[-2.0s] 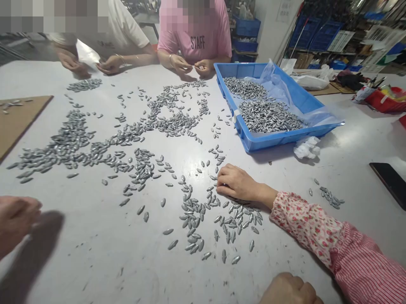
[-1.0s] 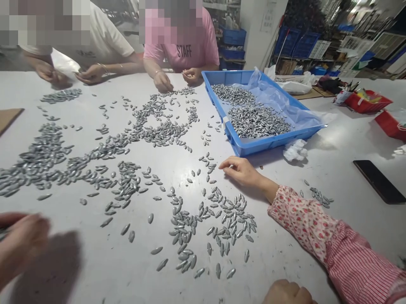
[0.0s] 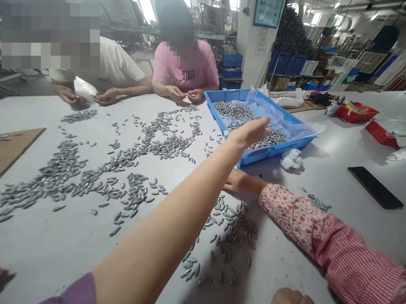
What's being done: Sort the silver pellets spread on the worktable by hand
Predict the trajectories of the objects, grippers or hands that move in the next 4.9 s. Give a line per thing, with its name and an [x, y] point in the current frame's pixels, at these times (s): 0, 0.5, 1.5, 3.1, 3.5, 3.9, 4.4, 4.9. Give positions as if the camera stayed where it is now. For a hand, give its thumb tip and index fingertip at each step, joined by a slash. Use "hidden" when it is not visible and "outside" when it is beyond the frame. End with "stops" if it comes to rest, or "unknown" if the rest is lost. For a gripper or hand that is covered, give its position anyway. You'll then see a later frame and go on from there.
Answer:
handful of silver pellets: [230, 221] [230, 221] [230, 221] [230, 221] [230, 221] [230, 221] [230, 221] [220, 232]
left hand: [258, 125]/[250, 137] [173, 142]/[177, 153] [78, 230]/[96, 232] unknown
right hand: [219, 185]/[218, 186] [220, 192]/[222, 190] [225, 191]/[227, 190] [229, 181]/[230, 185] [212, 170]/[202, 168] [219, 173]/[213, 174] [207, 207]/[209, 208] [221, 249]/[203, 234]

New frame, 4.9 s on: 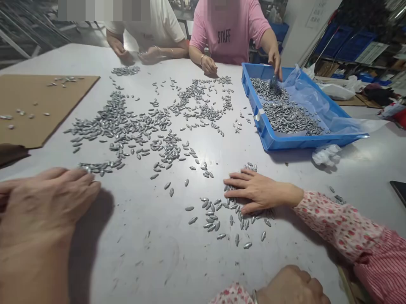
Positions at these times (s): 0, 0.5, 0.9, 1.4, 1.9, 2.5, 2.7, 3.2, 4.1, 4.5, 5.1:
handful of silver pellets: [242, 201] [240, 195] [247, 199] [247, 203] [246, 199] [247, 201] [250, 204] [247, 203] [249, 193] [249, 198] [250, 198]
left hand: outside/[317, 297] [324, 303]/outside [325, 303]/outside [325, 303]/outside [321, 297]/outside [323, 301]/outside [325, 303]/outside [325, 303]/outside [315, 292]/outside [320, 296]/outside [322, 300]/[312, 303]
right hand: [239, 215]/[224, 198] [216, 216]/[212, 213] [228, 194]/[228, 190] [227, 185]/[225, 186] [236, 177]/[232, 179] [230, 188]/[234, 190] [232, 194]/[237, 196] [227, 190]/[232, 190] [267, 177]/[262, 159] [245, 210]/[233, 179] [269, 234]/[252, 183]

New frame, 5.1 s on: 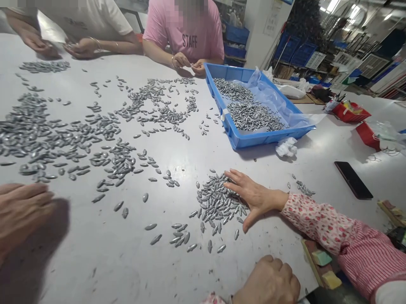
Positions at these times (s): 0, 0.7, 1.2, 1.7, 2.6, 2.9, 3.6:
handful of silver pellets: [221, 201] [216, 205] [258, 100] hidden hidden hidden hidden
small bunch of silver pellets: hidden hidden [208, 215] [208, 215] [193, 231] [184, 230] [205, 211]
right hand: [243, 233]/[222, 185] [203, 216]/[209, 207] [248, 86]/[252, 98] [255, 81]/[252, 90] [203, 278]/[176, 235] [175, 253]/[173, 239] [199, 246]/[191, 210]

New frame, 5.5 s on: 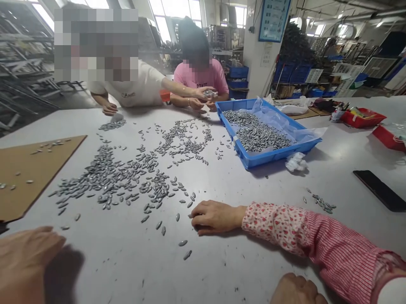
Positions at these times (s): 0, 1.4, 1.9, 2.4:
small bunch of silver pellets: [200, 219] [217, 214] [225, 188] [260, 139]
left hand: outside/[325, 298] outside [99, 227]/[77, 246] [290, 286]/[282, 272]
right hand: [197, 237]/[195, 225] [208, 221]/[213, 216] [217, 190]/[224, 191] [251, 140]/[250, 140]

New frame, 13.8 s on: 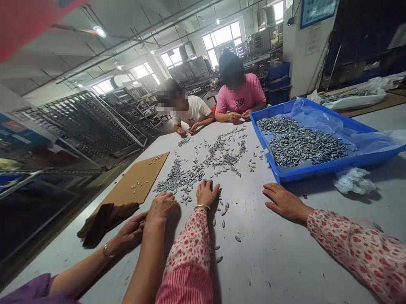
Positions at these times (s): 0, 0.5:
cluster of silver pellets: [213, 191] [225, 191]
left hand: [218, 186]/[213, 181] [226, 164]/[223, 159]

